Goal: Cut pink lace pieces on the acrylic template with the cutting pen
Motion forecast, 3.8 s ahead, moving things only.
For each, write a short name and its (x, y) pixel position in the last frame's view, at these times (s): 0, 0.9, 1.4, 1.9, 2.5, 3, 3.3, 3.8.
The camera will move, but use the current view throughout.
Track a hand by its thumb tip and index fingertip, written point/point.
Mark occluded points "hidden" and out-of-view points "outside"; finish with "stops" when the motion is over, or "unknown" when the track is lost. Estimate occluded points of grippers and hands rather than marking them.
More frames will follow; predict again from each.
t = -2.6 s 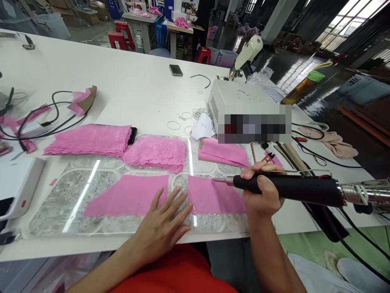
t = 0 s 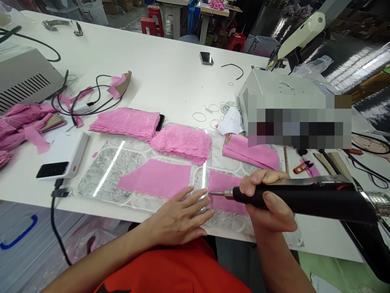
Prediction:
black cutting pen: hidden outside (324, 240) (288, 237) stops
layered pink lace panel: (227, 191) (227, 191) (232, 184) (213, 174) (174, 174) (167, 180) (166, 181) (164, 174)
left hand: (205, 231)/(214, 213) (213, 232)/(218, 221) (274, 221)/(267, 226) (198, 161)/(200, 163) (133, 178)/(133, 179) (120, 188)/(123, 187) (115, 195)/(123, 189) (103, 157)/(107, 163)
right hand: (266, 193)/(267, 184) (324, 206)/(330, 196) unknown

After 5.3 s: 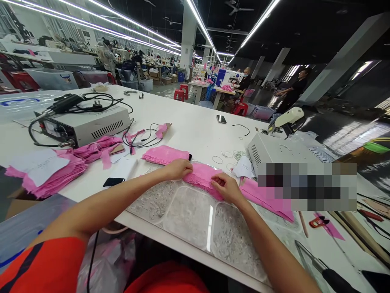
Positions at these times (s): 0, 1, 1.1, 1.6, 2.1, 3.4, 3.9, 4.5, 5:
pink lace piece: (204, 177) (174, 209) (178, 203) stops
pink lace piece: hidden hidden hidden (204, 175) (206, 175) (247, 233) stops
left hand: (191, 170)/(191, 175) (167, 194)/(167, 195) (178, 189)/(179, 187) (187, 178)/(186, 182) (199, 175)/(194, 174) (234, 243)/(234, 243) (228, 251)/(234, 251) (226, 252)/(232, 250) (225, 252)/(230, 250)
right hand: (211, 181)/(211, 179) (205, 203)/(196, 200) (204, 192)/(197, 188) (198, 185)/(197, 181) (204, 164)/(201, 164) (266, 257)/(260, 260) (238, 247)/(240, 255) (240, 251)/(239, 257) (238, 250)/(238, 258)

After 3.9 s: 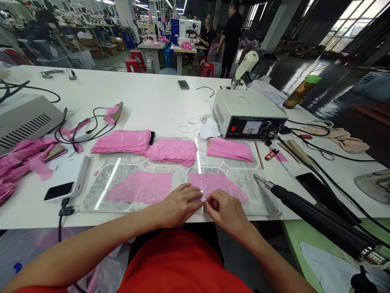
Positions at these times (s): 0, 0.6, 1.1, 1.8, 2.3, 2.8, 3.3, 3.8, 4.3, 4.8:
left hand: (198, 209)/(204, 206) (197, 210)/(203, 206) (196, 210)/(201, 206) (203, 201)/(201, 203) (193, 205)/(201, 201) (199, 182)/(203, 184) (217, 146)/(216, 142) (216, 145)/(215, 141) unknown
right hand: (208, 201)/(211, 206) (210, 204)/(210, 208) (208, 203)/(208, 210) (211, 204)/(209, 211) (235, 203)/(229, 193) (240, 187)/(237, 177) (238, 149)/(235, 147) (230, 149)/(225, 147) (225, 148)/(223, 147) (234, 159)/(230, 159)

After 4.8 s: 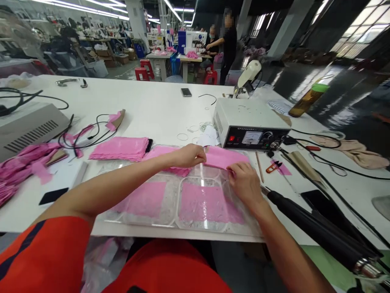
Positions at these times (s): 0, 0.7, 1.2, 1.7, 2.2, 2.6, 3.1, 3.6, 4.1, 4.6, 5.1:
pink mesh fabric piece: (219, 160) (209, 202) (211, 199) (207, 197) (206, 196) (206, 196) (214, 209) stops
pink mesh fabric piece: (219, 160) (208, 201) (211, 198) (208, 197) (208, 196) (208, 196) (214, 201) (189, 200) (140, 196) (130, 198) (124, 204)
right hand: (230, 172)/(226, 172) (240, 216)/(232, 211) (248, 221)/(245, 214) (250, 219)/(245, 215) (250, 219)/(244, 213) (250, 219)/(245, 214) (250, 226)/(245, 221) (199, 218)/(202, 215) (176, 203)/(174, 204) (168, 200)/(167, 200) (157, 209)/(155, 212)

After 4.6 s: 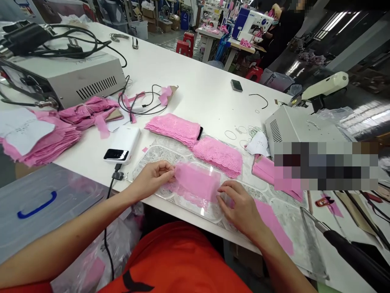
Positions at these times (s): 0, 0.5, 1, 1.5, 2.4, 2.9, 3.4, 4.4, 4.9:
black cutting pen: (360, 262) (360, 262) (360, 262) (360, 262) (360, 262) (360, 262) (360, 262) outside outside
pink mesh fabric piece: (196, 181) (188, 184) (188, 185) (192, 184) (189, 176) stops
left hand: (180, 172)/(174, 175) (162, 173)/(162, 175) (162, 181)/(167, 177) (168, 192)/(178, 180) (169, 193)/(179, 179) (174, 196)/(185, 182) (251, 218)/(261, 214) (270, 236)/(282, 230) (269, 237)/(283, 230)
right hand: (220, 193)/(218, 192) (212, 198)/(209, 201) (216, 191)/(210, 187) (218, 188)/(212, 182) (227, 188)/(213, 179) (246, 207)/(237, 194) (338, 256)/(352, 256) outside outside

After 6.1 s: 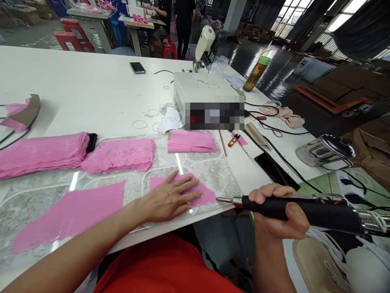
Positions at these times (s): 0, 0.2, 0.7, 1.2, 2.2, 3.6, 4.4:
black cutting pen: (305, 212) (302, 213) (247, 208) (215, 212) (207, 212) (177, 214) (166, 220)
left hand: (190, 207)/(202, 194) (176, 197)/(193, 190) (138, 208)/(160, 205) (139, 213)/(159, 210) (119, 214)/(146, 203) (106, 258)/(122, 227) (107, 259)/(120, 227)
right hand: (289, 205)/(278, 196) (294, 208)/(283, 196) (258, 216)/(240, 197) (197, 220)/(186, 206) (187, 221)/(178, 209) (152, 223)/(143, 210) (136, 226)/(133, 218)

